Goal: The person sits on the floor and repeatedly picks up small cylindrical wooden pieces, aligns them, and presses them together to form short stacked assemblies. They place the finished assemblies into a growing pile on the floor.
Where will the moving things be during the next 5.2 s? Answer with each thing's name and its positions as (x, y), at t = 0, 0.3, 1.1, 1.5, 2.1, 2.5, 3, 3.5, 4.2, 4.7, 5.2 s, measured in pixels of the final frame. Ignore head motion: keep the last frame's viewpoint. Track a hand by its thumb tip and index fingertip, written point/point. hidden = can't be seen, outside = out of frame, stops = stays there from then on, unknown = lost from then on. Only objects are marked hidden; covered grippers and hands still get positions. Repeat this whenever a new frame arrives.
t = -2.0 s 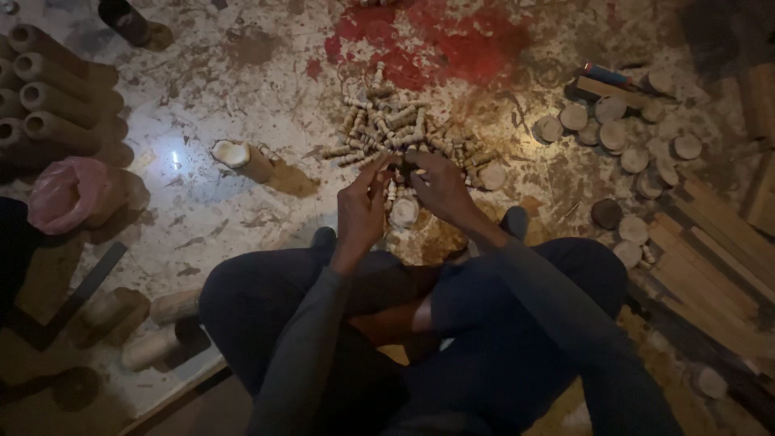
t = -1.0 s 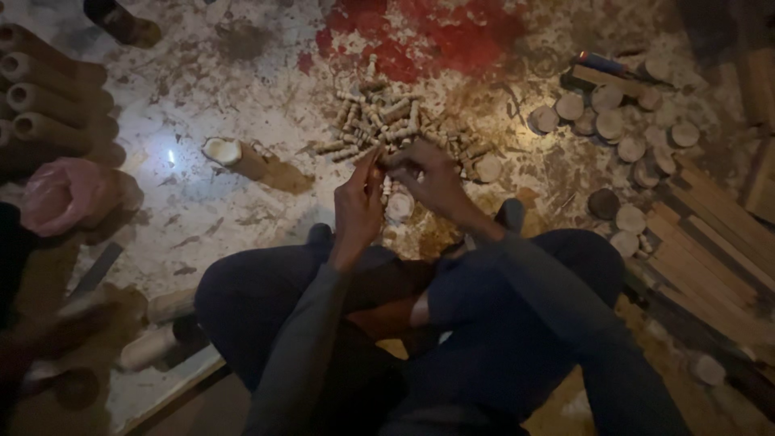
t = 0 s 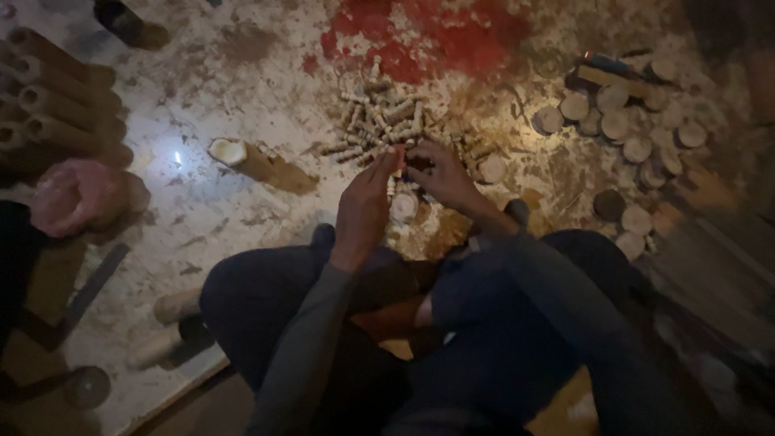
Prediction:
small folded reddish sandpaper: (398, 160) (366, 162) (390, 153) (393, 158) (400, 164) (384, 166) (385, 169) stops
small turned wooden peg: (413, 160) (400, 162) (409, 153) (412, 156) (413, 159) (404, 162) (408, 162) (407, 166) (404, 173) (403, 177) (402, 180)
left hand: (377, 187)/(396, 147) (360, 167)/(372, 140) (372, 181)/(386, 145) (373, 184)/(384, 148) (384, 186)/(395, 156) (386, 174)/(387, 164) (391, 180)/(390, 157) (382, 179)/(388, 157) (388, 178)/(389, 159) stops
right hand: (406, 168)/(407, 158) (402, 174)/(400, 159) (407, 155)/(410, 143) (415, 158)/(417, 151) (413, 159)/(413, 158) (408, 169)/(409, 162) (412, 163)/(409, 161) (409, 172)/(407, 165) (409, 177)/(410, 178) (410, 181)/(401, 178) (406, 185)/(405, 194)

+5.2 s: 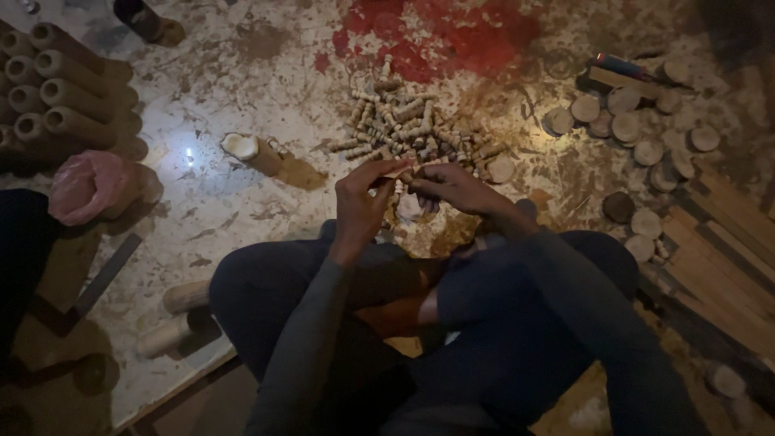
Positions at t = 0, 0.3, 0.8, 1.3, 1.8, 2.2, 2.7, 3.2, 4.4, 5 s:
small folded reddish sandpaper: (396, 171) (390, 174) (371, 160) (388, 158) (403, 154) (393, 160) (399, 160) (390, 175) stops
small turned wooden peg: (409, 178) (409, 172) (420, 150) (418, 150) (419, 153) (415, 154) (417, 159) (418, 171) stops
left hand: (397, 177)/(403, 159) (394, 174)/(397, 162) (369, 158)/(374, 154) (381, 165)/(389, 142) (395, 171)/(406, 144) (385, 174)/(392, 146) (393, 174)/(401, 158) (400, 177)/(401, 164) (395, 185)/(401, 163) (391, 182)/(395, 157)
right hand: (414, 183)/(412, 192) (419, 180)/(420, 168) (422, 161)/(420, 149) (424, 167)/(415, 144) (420, 159)/(411, 148) (414, 162)/(416, 146) (419, 165)/(412, 158) (415, 173)/(418, 167) stops

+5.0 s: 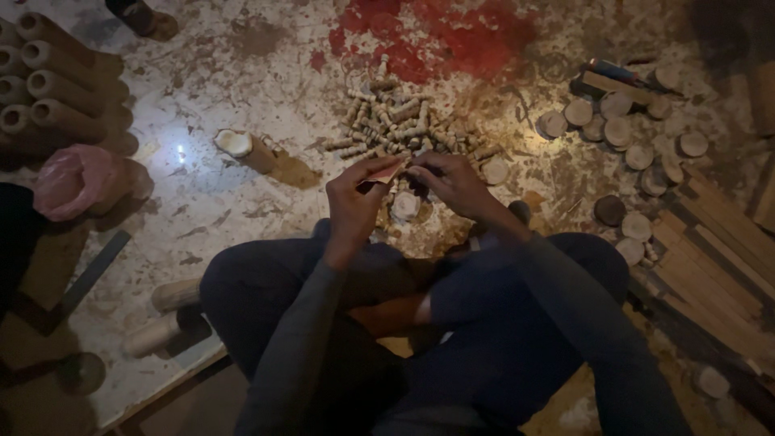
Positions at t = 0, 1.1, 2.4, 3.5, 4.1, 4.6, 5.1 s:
small folded reddish sandpaper: (386, 172) (380, 157) (384, 160) (380, 150) (387, 150) (379, 162) (381, 174)
left hand: (386, 181)/(390, 156) (390, 165)/(383, 143) (368, 173)/(387, 147) (358, 168)/(378, 138) (365, 169)/(381, 141) (386, 168)/(388, 152) (394, 174)/(395, 160)
right hand: (412, 172)/(409, 170) (410, 170)/(411, 155) (414, 168)/(405, 163) (421, 158)/(407, 170) (419, 158)/(405, 167) (402, 170)/(403, 166) (413, 178)/(412, 162)

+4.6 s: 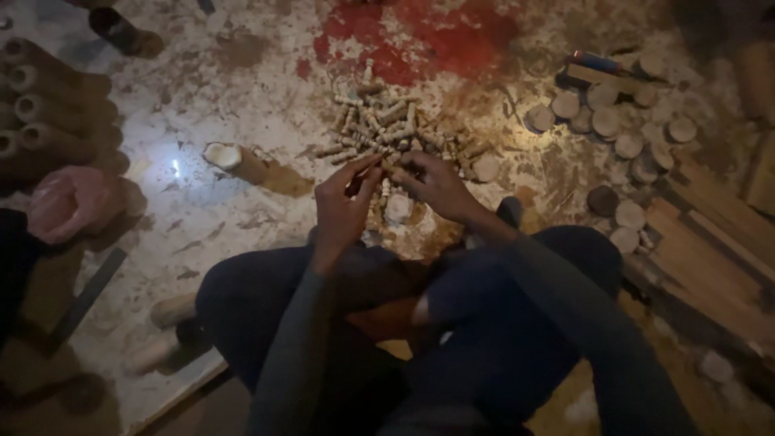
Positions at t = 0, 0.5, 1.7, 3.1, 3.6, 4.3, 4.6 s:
small folded reddish sandpaper: (369, 166) (373, 177) (366, 171) (386, 170) (388, 179) (391, 183) (357, 180)
small turned wooden peg: (395, 171) (395, 171) (420, 151) (404, 164) (407, 167) (411, 166) (395, 162)
left hand: (377, 172)/(377, 156) (385, 177)/(385, 163) (355, 180)/(363, 154) (377, 175)/(383, 152) (381, 192)/(392, 167) (382, 199)/(396, 172) (373, 173)/(377, 158)
right hand: (393, 173)/(394, 169) (404, 180)/(402, 164) (410, 151)/(409, 147) (404, 172)/(401, 171) (411, 168)/(404, 167) (413, 162)/(410, 167) (416, 169)/(411, 160)

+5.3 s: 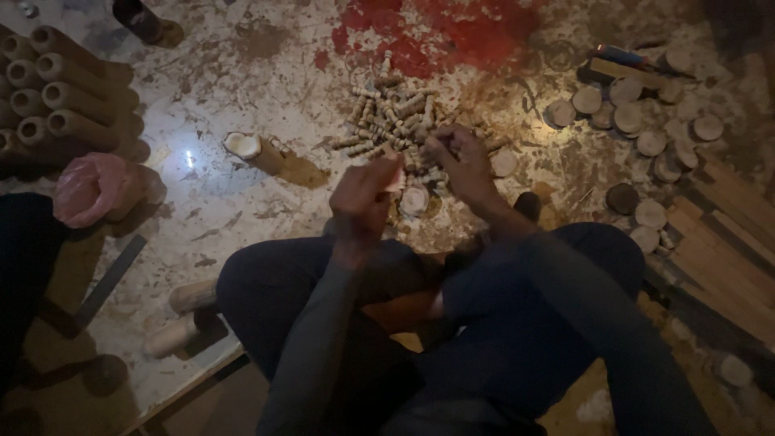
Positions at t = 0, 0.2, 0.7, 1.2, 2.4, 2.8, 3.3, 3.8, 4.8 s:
small folded reddish sandpaper: (395, 176) (369, 160) (377, 159) (370, 159) (407, 156) (404, 171) (396, 170) (388, 172) (411, 172)
small turned wooden peg: (431, 148) (426, 144) (411, 158) (413, 158) (422, 159) (416, 167) (422, 159) (415, 162) (333, 159)
left hand: (376, 182)/(397, 158) (369, 161)/(373, 138) (390, 165)/(385, 142) (382, 162)/(376, 145) (397, 176)/(406, 147) (395, 180)/(407, 157) (401, 173)/(404, 152) (395, 171)/(398, 158) (401, 187)/(415, 157)
right hand: (429, 140)/(426, 138) (430, 149)/(425, 140) (416, 169)/(422, 156) (417, 169)/(421, 153) (420, 162)/(411, 173) (419, 176)/(416, 162) (426, 164)/(430, 158) (428, 169)/(425, 153) (316, 158)/(325, 143)

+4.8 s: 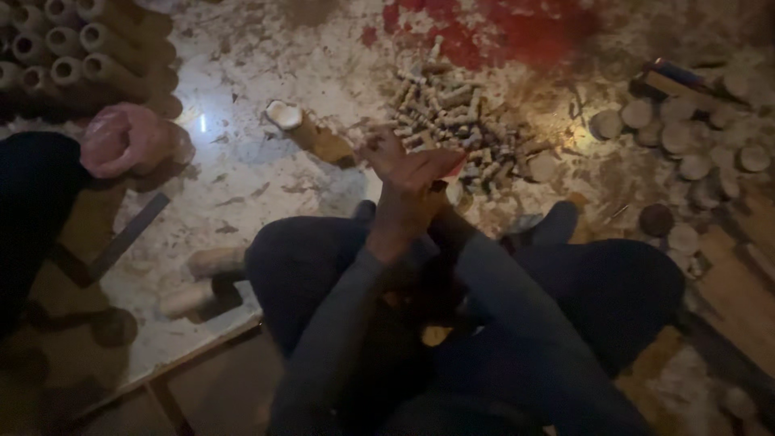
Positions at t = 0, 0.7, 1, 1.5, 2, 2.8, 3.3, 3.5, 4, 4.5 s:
small folded reddish sandpaper: (452, 167) (478, 180) (425, 167) (435, 169) (345, 144) (389, 148) (421, 158) (423, 166) (420, 167) (427, 168)
small turned wooden peg: (367, 142) (338, 86) (335, 67) (329, 115) (324, 121) stops
small turned wooden peg: hidden hidden hidden hidden hidden (439, 142) (430, 154) (430, 164) (436, 162) (444, 166)
left hand: (437, 180)/(460, 152) (470, 203)/(483, 174) (425, 180)/(432, 148) (430, 188)/(438, 155) (350, 140)/(350, 118) (392, 152)/(395, 136) (414, 171)/(427, 144) (416, 176)/(431, 150) (423, 176)/(430, 153) (422, 175)/(432, 149)
right hand: (349, 138)/(359, 124) (375, 169)/(374, 145) (331, 87)/(324, 41) (324, 115)/(321, 104) (423, 99)/(423, 94) (433, 150)/(440, 131) (439, 160)/(435, 137) (434, 177)/(422, 167) (437, 182)/(439, 170) (444, 172)/(433, 169)

